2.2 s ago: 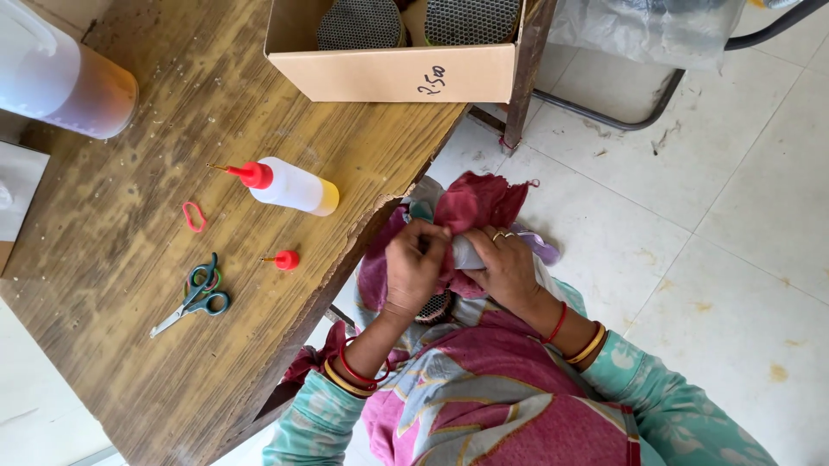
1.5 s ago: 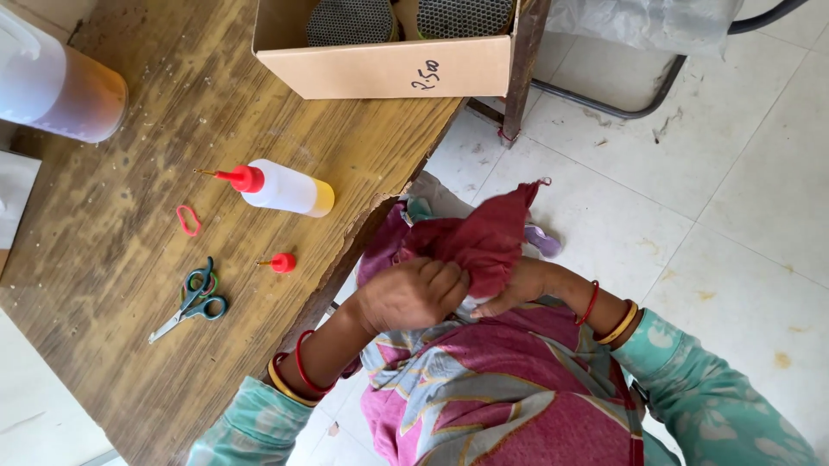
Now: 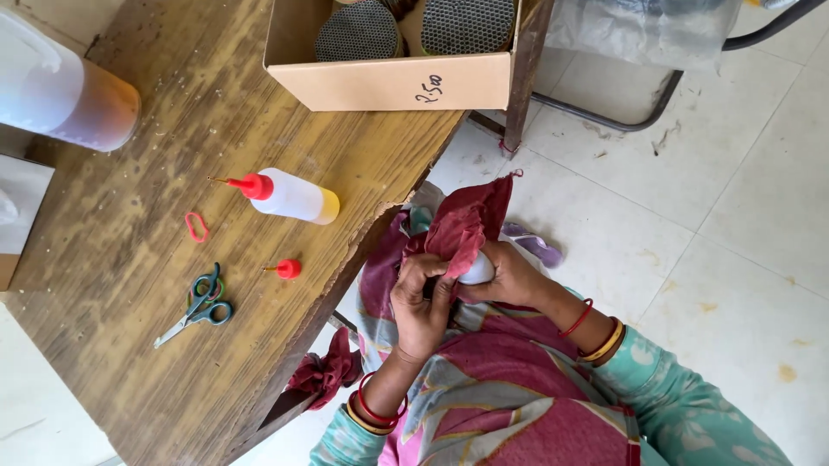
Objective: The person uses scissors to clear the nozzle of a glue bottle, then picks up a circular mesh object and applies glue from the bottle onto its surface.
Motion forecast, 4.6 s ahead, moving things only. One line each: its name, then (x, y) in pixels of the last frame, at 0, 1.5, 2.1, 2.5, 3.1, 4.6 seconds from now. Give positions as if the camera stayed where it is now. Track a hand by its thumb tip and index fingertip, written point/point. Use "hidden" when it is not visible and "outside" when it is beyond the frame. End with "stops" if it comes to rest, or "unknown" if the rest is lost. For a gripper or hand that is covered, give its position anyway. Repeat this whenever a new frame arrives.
translucent glue squeeze bottle: (475, 268) (471, 293) (477, 291) (473, 284) (407, 257) (225, 257)
red nozzle cap with brass tip: (288, 268) (288, 268) (288, 268) (288, 268) (288, 268) (206, 231)
left hand: (456, 273)/(449, 264) (454, 298)/(451, 288) (450, 309)/(463, 285) (435, 294)/(427, 285) (298, 273)/(225, 257) (250, 255)/(153, 233)
right hand: (457, 294)/(454, 264) (460, 312)/(457, 281) (463, 315)/(448, 280) (462, 318)/(450, 285) (398, 302)/(379, 247) (189, 233)/(179, 224)

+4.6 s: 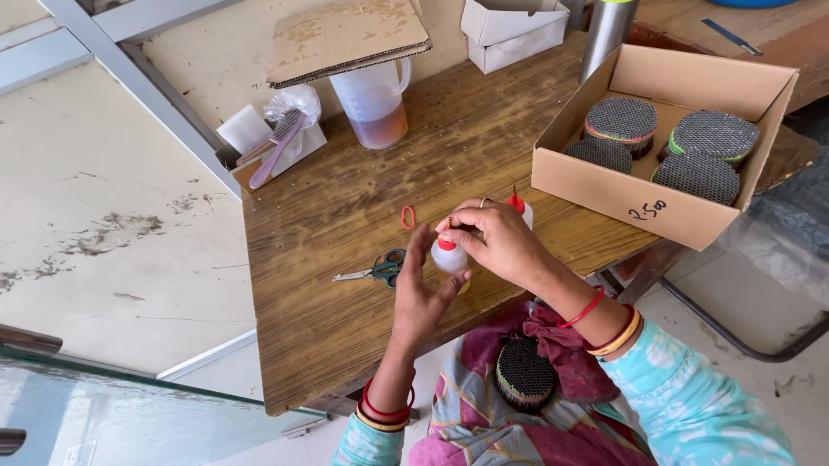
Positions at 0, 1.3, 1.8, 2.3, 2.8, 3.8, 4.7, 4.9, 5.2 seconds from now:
translucent glue squeeze bottle: (451, 263) (456, 321) (461, 339) (475, 325) (479, 350) (460, 296) (469, 302) (472, 308) (432, 261)
red nozzle cap with brass tip: (447, 241) (447, 282) (456, 297) (472, 298) (474, 301) (467, 276) (472, 281) (475, 284) (429, 245)
left hand: (467, 270)/(423, 224) (470, 331)/(471, 308) (472, 349)/(481, 336) (493, 343)/(483, 313) (494, 349)/(500, 335) (489, 312)/(480, 278) (496, 320)/(494, 295) (496, 313)/(493, 280) (457, 268)/(427, 241)
right hand: (449, 235)/(445, 227) (459, 297)/(438, 279) (471, 307)/(443, 294) (479, 309)/(457, 287) (486, 326)/(460, 315) (467, 295)/(463, 270) (474, 300)/(474, 286) (477, 307)/(463, 291) (530, 254)/(512, 256)

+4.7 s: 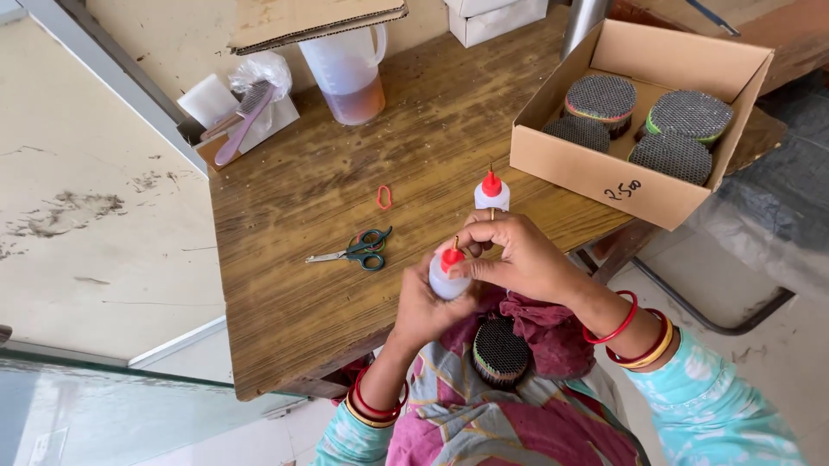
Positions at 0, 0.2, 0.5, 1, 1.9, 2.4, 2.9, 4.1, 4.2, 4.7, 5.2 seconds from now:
translucent glue squeeze bottle: (449, 280) (452, 286) (411, 238) (430, 253) stops
red nozzle cap with brass tip: (452, 259) (455, 262) (409, 221) (424, 231) stops
teal-handled scissors: (356, 251) (356, 251) (356, 251) (356, 251) (356, 251) (356, 251) (356, 251) (356, 251) (356, 251) (356, 251) (367, 267)
left hand: (477, 297)/(475, 272) (477, 290)/(474, 256) (438, 244)/(407, 216) (598, 408)/(593, 333) (547, 351)/(527, 308) (535, 360)/(533, 339) (541, 353)/(509, 310) (516, 364)/(517, 373) (501, 356)/(511, 375) (484, 352)/(475, 319) (349, 280)/(356, 243)
right hand: (454, 278)/(455, 264) (457, 285)/(443, 269) (513, 230)/(493, 232) (619, 311)/(520, 293) (559, 357)/(523, 330) (537, 354)/(514, 343) (607, 352)/(520, 328) (608, 361)/(518, 331) (619, 353)/(525, 324) (600, 360)/(572, 345) (555, 369)/(568, 349)

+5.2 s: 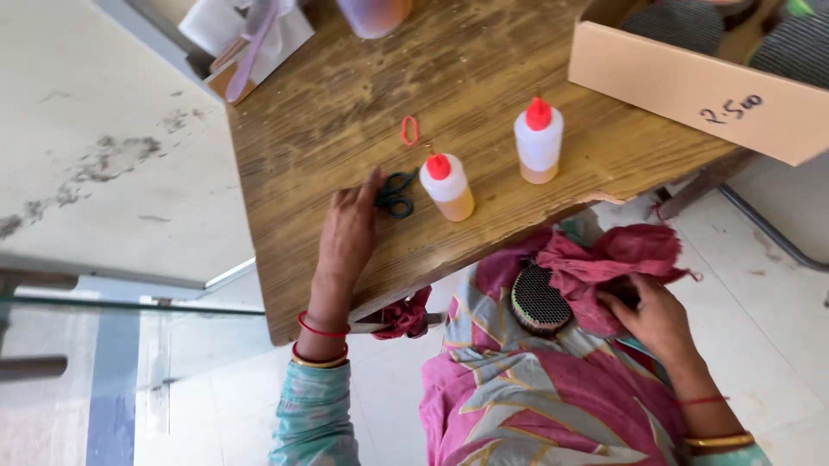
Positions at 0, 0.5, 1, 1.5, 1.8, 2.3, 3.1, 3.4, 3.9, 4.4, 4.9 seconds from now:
translucent glue squeeze bottle: (448, 190) (448, 190) (448, 190) (448, 190) (448, 190) (448, 190) (448, 190) (448, 190) (448, 190) (453, 190) (464, 318)
red nozzle cap with brass tip: (438, 167) (438, 167) (438, 167) (438, 167) (438, 167) (438, 167) (438, 167) (438, 167) (438, 167) (451, 172) (497, 341)
maroon cloth rag: (609, 268) (601, 286) (601, 296) (577, 291) (573, 297) (586, 293) (605, 275) (639, 264) (643, 255) stops
teal-handled scissors: (390, 195) (467, 296) (554, 282) (541, 284) (488, 267) (533, 304) (357, 202) stops
round black honeycomb mesh bundle: (541, 298) (541, 298) (541, 298) (541, 298) (541, 298) (541, 298) (541, 298) (541, 298) (541, 298) (556, 294) (559, 319)
left hand: (372, 211)/(375, 168) (482, 297)/(477, 290) (563, 295)/(561, 290) (558, 292)/(557, 289) (500, 275)/(499, 273) (559, 310)/(556, 305) (393, 232)/(393, 220) (429, 238)/(482, 219) (407, 220)/(479, 185) (422, 206)/(451, 178) (429, 324)/(466, 302)
right hand: (608, 292)/(626, 271) (618, 316)/(630, 279) (586, 319)/(584, 305) (567, 312)/(566, 300) (593, 319)/(588, 312) (587, 318)/(589, 294) (602, 321)/(623, 261) (695, 252)/(712, 230) (663, 263)/(689, 231) (538, 335)/(592, 262) (543, 359)/(574, 296)

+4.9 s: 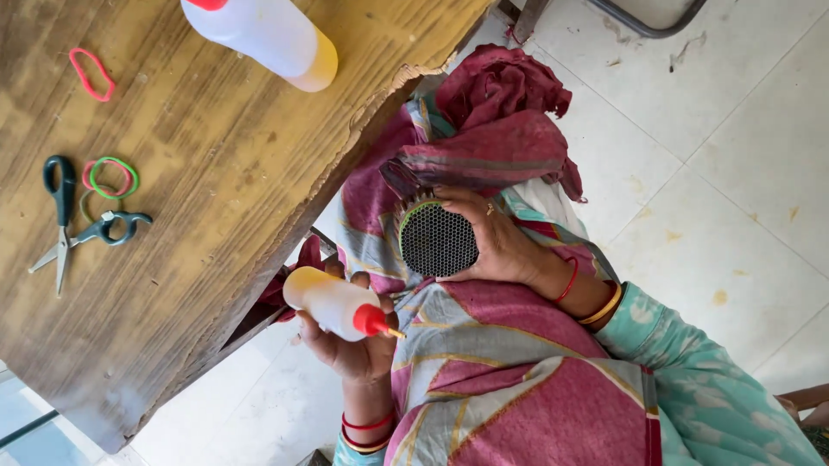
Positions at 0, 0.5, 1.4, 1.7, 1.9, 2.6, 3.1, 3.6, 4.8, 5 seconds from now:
translucent glue squeeze bottle: (328, 300) (351, 267) (355, 251) (359, 257) (368, 257) (410, 258) (372, 248) (415, 291) (441, 289) (443, 290)
red nozzle cap with brass tip: (370, 321) (390, 264) (398, 232) (411, 246) (422, 245) (444, 201) (418, 212) (451, 240) (464, 232) (466, 234)
round black honeycomb mesh bundle: (438, 239) (446, 232) (456, 215) (458, 216) (461, 218) (466, 222) (464, 216) stops
left hand: (297, 317)/(333, 266) (338, 280)/(362, 244) (352, 284)/(365, 233) (356, 293)/(373, 239) (366, 297)/(386, 239) (440, 259)/(398, 228) (379, 257)/(381, 229) (445, 291)/(405, 260) (458, 281)/(426, 255) (459, 285)/(433, 260)
right hand: (441, 279)/(445, 205) (447, 271)/(450, 195) (462, 266)/(468, 169) (463, 268)/(469, 170) (465, 270)/(460, 181) (464, 266)/(460, 186) (466, 266)/(461, 178) (464, 263)/(464, 175) stops

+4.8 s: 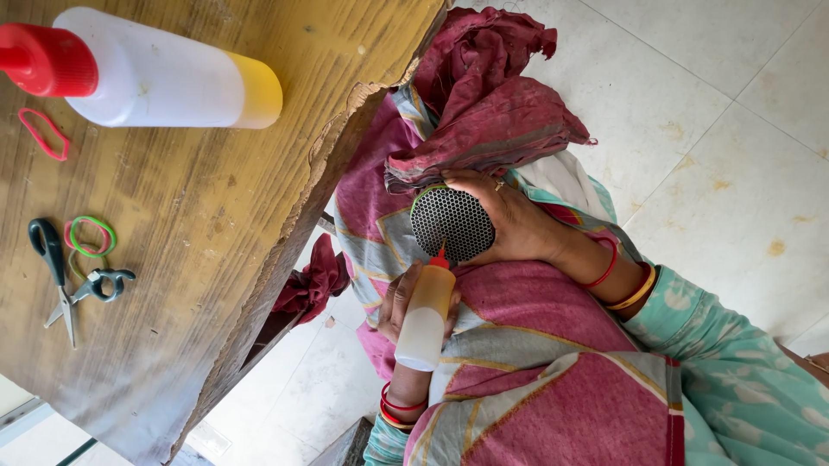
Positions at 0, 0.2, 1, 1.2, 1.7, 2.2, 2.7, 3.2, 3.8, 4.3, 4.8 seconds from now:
translucent glue squeeze bottle: (425, 317) (425, 320) (423, 321) (427, 319) (427, 318) (426, 324) (426, 324) (427, 325) (429, 325) (402, 319) (383, 279)
red nozzle cap with brass tip: (439, 261) (440, 265) (440, 265) (441, 264) (440, 262) (441, 268) (442, 269) (442, 270) (446, 272) (439, 276) (413, 226)
left hand: (457, 288)/(419, 266) (458, 293)/(426, 272) (457, 291)/(426, 271) (459, 292)/(433, 275) (459, 287)/(424, 267) (459, 297)/(421, 270) (457, 294)/(424, 272) (458, 297)/(423, 271) (463, 297)/(429, 274) (441, 306)/(410, 271) (418, 258)/(381, 235)

